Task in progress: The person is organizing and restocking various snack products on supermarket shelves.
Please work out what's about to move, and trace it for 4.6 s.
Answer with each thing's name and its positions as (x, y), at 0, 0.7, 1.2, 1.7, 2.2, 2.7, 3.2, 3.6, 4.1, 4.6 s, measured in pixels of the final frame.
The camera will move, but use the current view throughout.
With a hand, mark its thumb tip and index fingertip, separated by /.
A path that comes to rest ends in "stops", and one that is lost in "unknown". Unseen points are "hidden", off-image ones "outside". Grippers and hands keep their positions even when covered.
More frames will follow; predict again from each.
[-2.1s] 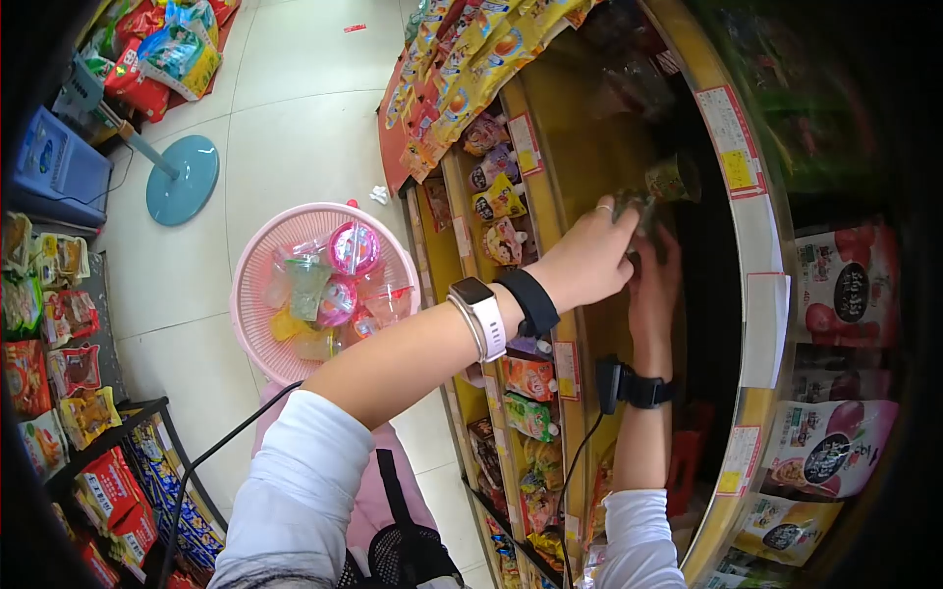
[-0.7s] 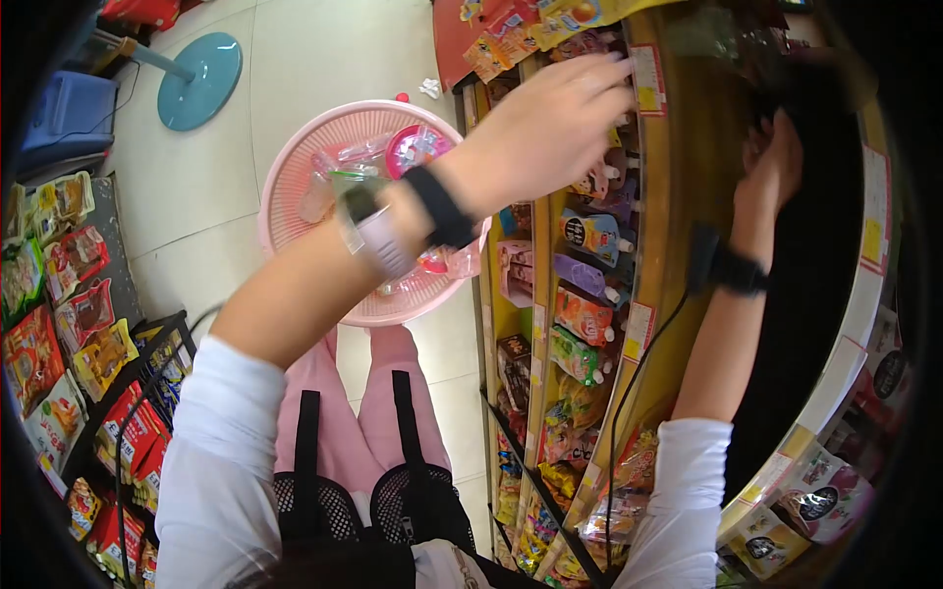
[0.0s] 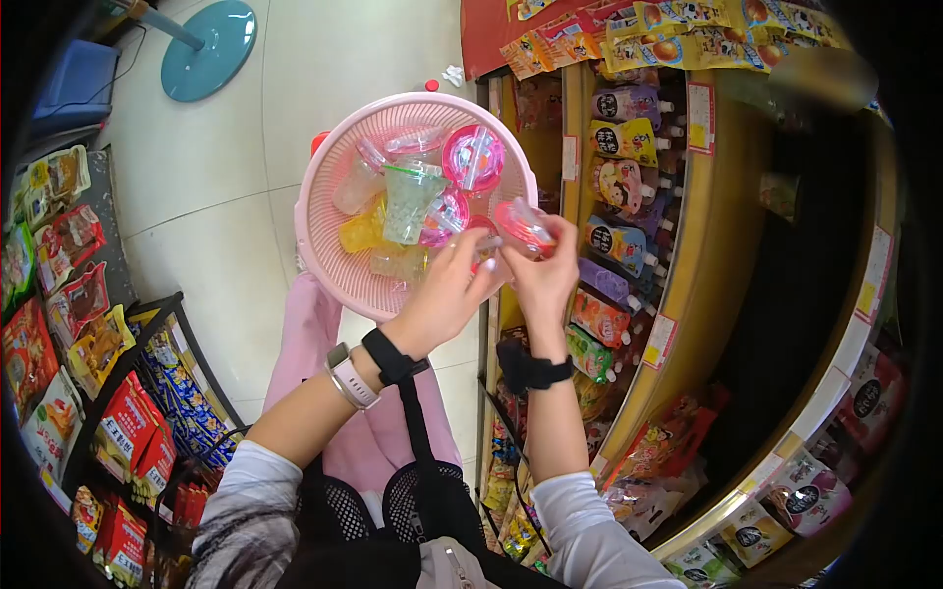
red-lidded jelly cup: (523, 228) (771, 300) (772, 241) (781, 169) (785, 162) (774, 179) stops
green-lidded jelly cup: (410, 199) (410, 199) (410, 199) (410, 199) (410, 199) (410, 199) (419, 193) (423, 199) (731, 279) (749, 242)
left hand: (484, 264)/(484, 231) (783, 320)/(764, 265) (775, 255)/(785, 229) (786, 190)/(797, 174) (788, 193)/(797, 176) (496, 195)/(517, 166) (423, 209)/(425, 162) (430, 230)/(423, 213) (724, 347)/(723, 340) (752, 284)/(757, 280)
right hand: (508, 241)/(543, 213) (764, 336)/(771, 313) (776, 263)/(777, 248) (799, 191)/(792, 174) (795, 181)/(783, 170) (601, 273)/(615, 257) (439, 214)/(453, 198) (455, 220)/(430, 222) (748, 326)/(729, 288) (765, 274)/(757, 253)

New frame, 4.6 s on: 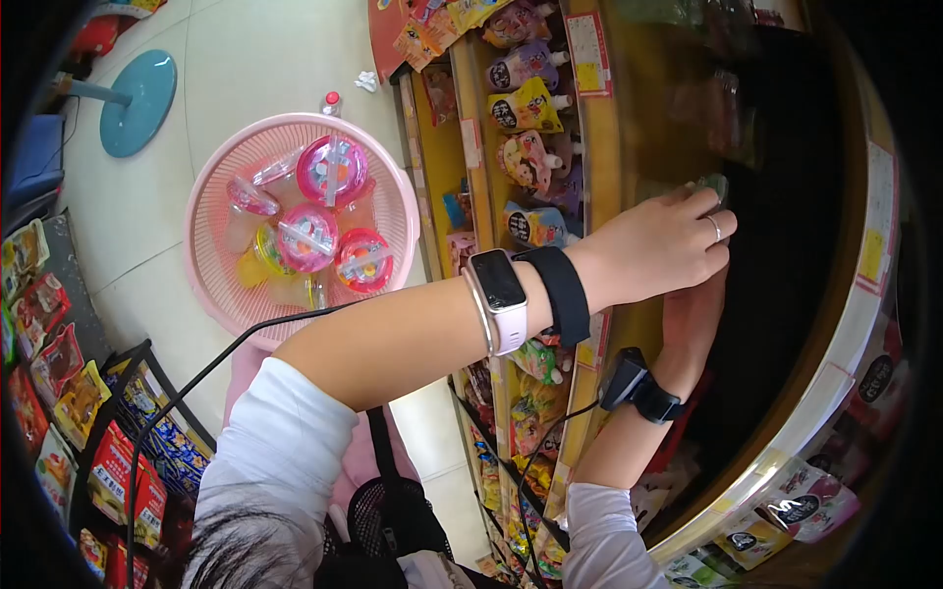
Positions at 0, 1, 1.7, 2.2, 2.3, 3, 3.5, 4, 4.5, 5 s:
green-lidded jelly cup: (685, 199) (672, 72) (680, 84) stops
pink-lidded jelly cup: (308, 237) (308, 237) (306, 238) (309, 240) (307, 244) (643, 288) (689, 251) (717, 186) (718, 198) (718, 198)
left hand: (692, 256)/(699, 251) (686, 130)/(702, 114) (289, 246)/(276, 217) (295, 241)/(276, 213) (295, 241)/(275, 218) (618, 325)/(645, 266) (685, 301)/(719, 265) (730, 221)/(741, 201) (362, 230)/(363, 203) (311, 190)/(309, 179)
right hand: (717, 239)/(704, 212) (713, 96)/(690, 81) (341, 258)/(358, 241) (313, 251)/(333, 235) (311, 254)/(334, 236) (648, 321)/(661, 297) (722, 278)/(709, 261) (746, 209)/(731, 193) (529, 306)/(545, 287) (345, 172)/(366, 164)

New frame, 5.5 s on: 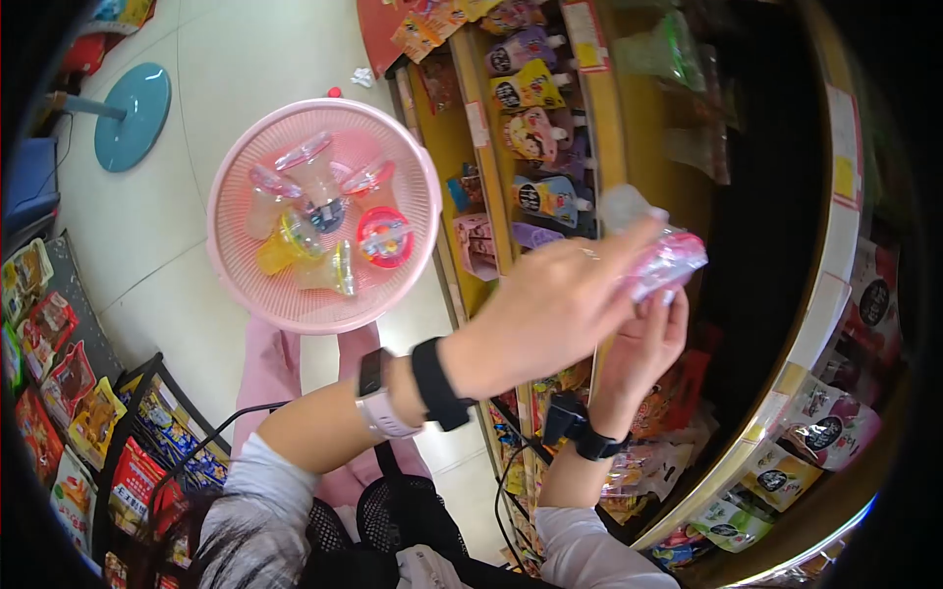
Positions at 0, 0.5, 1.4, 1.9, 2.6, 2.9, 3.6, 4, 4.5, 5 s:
pink-lidded jelly cup: (656, 250) (692, 264) (685, 169) stops
red-lidded jelly cup: (385, 237) (385, 237) (385, 237) (391, 237) (444, 262) (674, 307) (700, 228) (707, 228) stops
yellow-lidded pale jelly cup: (329, 269) (329, 269) (329, 269) (329, 269) (329, 269) (329, 269) (329, 269) (329, 269) (338, 268) (344, 254)
left hand: (606, 276)/(619, 215) (683, 306)/(699, 284) (624, 217)/(682, 187) (366, 247)/(352, 222) (422, 254)/(420, 239) (681, 334)/(702, 286) (714, 265)/(733, 240) (685, 284)/(710, 256) (333, 270)/(325, 248) (333, 259)/(320, 258)
right hand: (645, 283)/(655, 263) (715, 281)/(705, 270) (723, 185)/(699, 173) (414, 251)/(436, 221) (460, 265)/(482, 237) (691, 323)/(694, 312) (738, 238)/(717, 220) (745, 235)/(721, 209) (380, 290)/(397, 250) (330, 263)/(351, 235)

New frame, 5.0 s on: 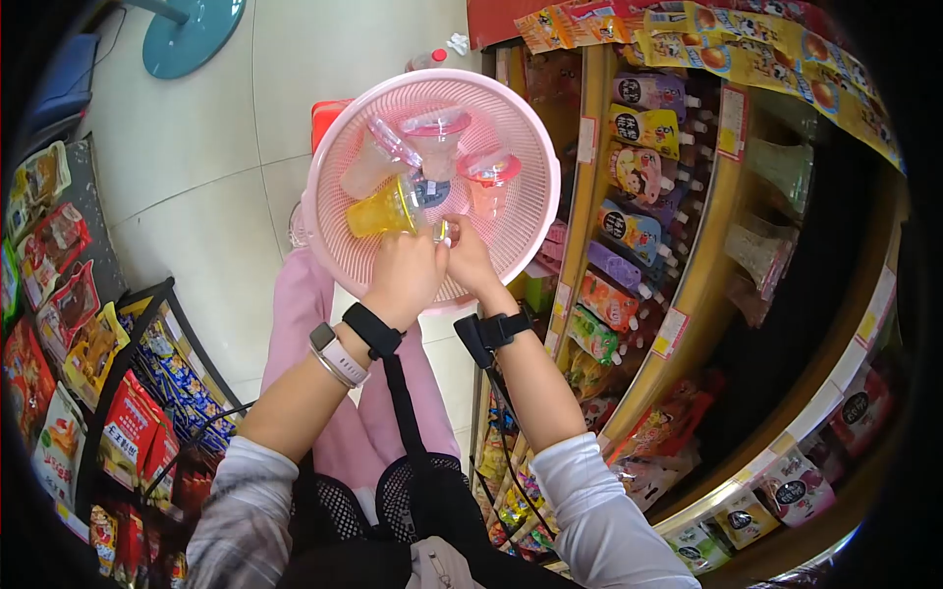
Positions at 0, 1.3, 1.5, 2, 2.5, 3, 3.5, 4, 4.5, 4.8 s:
yellow-lidded pale jelly cup: (433, 234) (704, 373) (713, 354) (732, 329) stops
yellow jelly cup: (386, 209) (386, 209) (386, 209) (386, 209) (396, 203) (416, 223) (675, 411) (709, 378) (732, 357) (732, 359)
left hand: (439, 245)/(421, 238) (711, 394)/(718, 356) (718, 375)/(723, 342) (729, 353)/(727, 318) (419, 231)/(387, 200) (423, 231)/(396, 210) (675, 431)/(697, 389) (696, 397)/(729, 377) (712, 375)/(735, 355) (653, 385)/(666, 373)
right hand: (425, 244)/(446, 217) (715, 390)/(708, 373) (727, 369)/(718, 353) (748, 343)/(732, 323) (492, 273)/(493, 258) (443, 221)/(424, 224) (681, 421)/(677, 387) (714, 389)/(705, 370) (733, 368)/(728, 351) (718, 400)/(707, 387)

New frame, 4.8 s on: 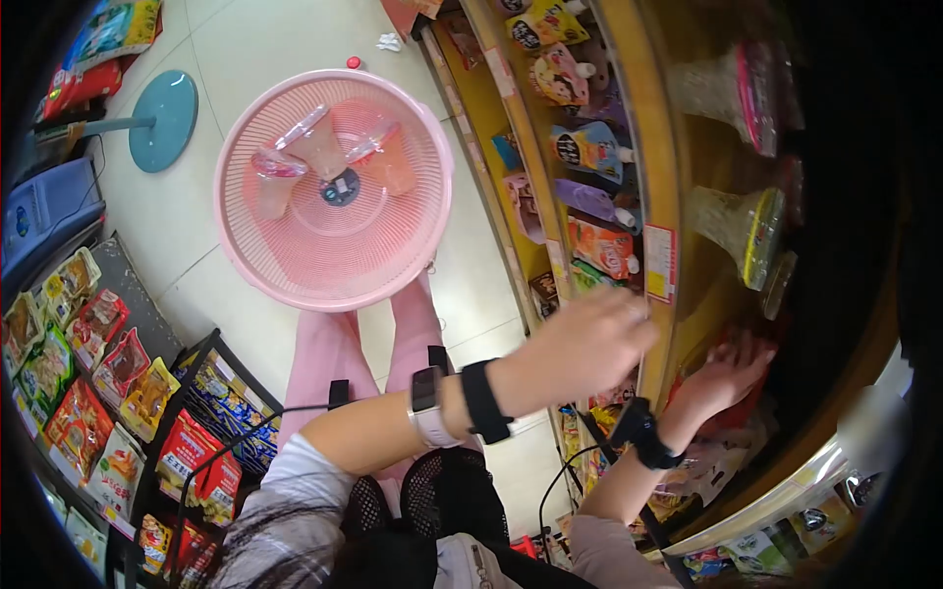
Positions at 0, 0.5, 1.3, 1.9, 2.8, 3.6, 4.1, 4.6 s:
red-lidded peach jelly cup: (383, 156) (381, 154) (436, 222) (735, 345) (732, 317) stops
pink-lidded jelly cup: (276, 178) (276, 178) (276, 178) (276, 178) (276, 178) (273, 174) (379, 264) (716, 379)
left hand: (628, 347)/(644, 325) (303, 235)/(307, 220) (372, 251)/(363, 190) (711, 378)/(752, 351) (506, 334)/(527, 305) (267, 162)/(257, 155) (356, 274)/(340, 223) (699, 445)/(729, 410)
right hand: (768, 351)/(753, 332) (346, 140)/(377, 142) (419, 236)/(442, 201) (743, 371)/(745, 336) (659, 354)/(664, 334) (293, 168)/(288, 180) (386, 276)/(406, 236) (700, 412)/(712, 395)

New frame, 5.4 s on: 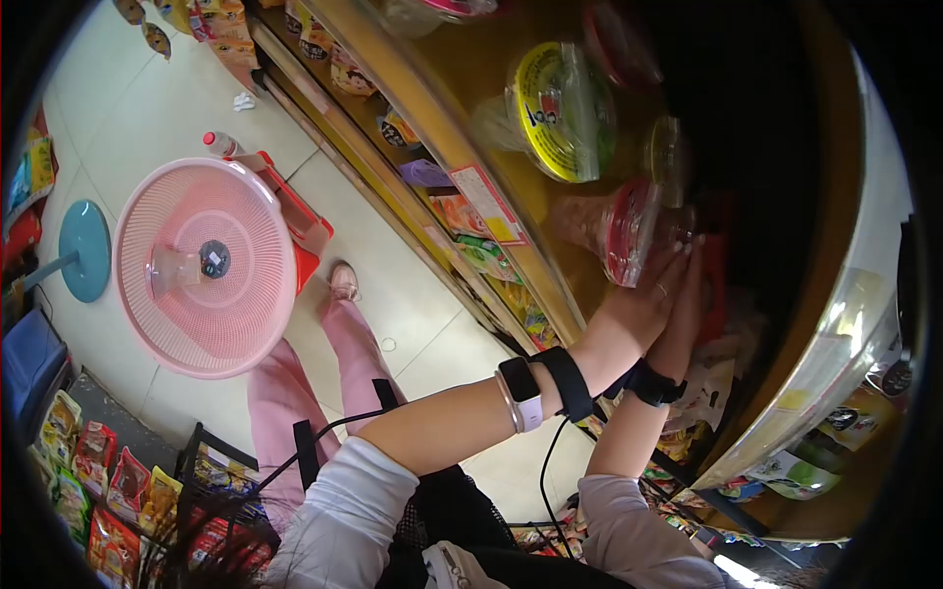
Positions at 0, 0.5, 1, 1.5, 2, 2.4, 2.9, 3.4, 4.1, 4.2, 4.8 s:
pink-lidded jelly cup: (172, 269) (172, 269) (158, 264) (170, 299) (539, 420) (654, 377) (676, 378) (644, 322) (686, 386) (695, 406) (689, 434)
left hand: (655, 306)/(678, 267) (349, 361)/(359, 348) (139, 353)/(142, 351) (144, 344)/(138, 320) (503, 421)/(511, 354) (636, 379)/(661, 331) (622, 382)/(642, 331) (591, 395)/(599, 351) (429, 454)/(432, 408) (379, 443)/(380, 401) (207, 518)/(202, 490)
right hand: (695, 243)/(680, 236) (538, 313)/(549, 308) (145, 276)/(176, 247) (176, 297)/(184, 285) (548, 386)/(538, 349) (647, 328)/(642, 294) (667, 330)/(649, 287) (643, 272)/(638, 245) (665, 303)/(682, 279) (675, 318)/(685, 292) (569, 460)/(577, 451)

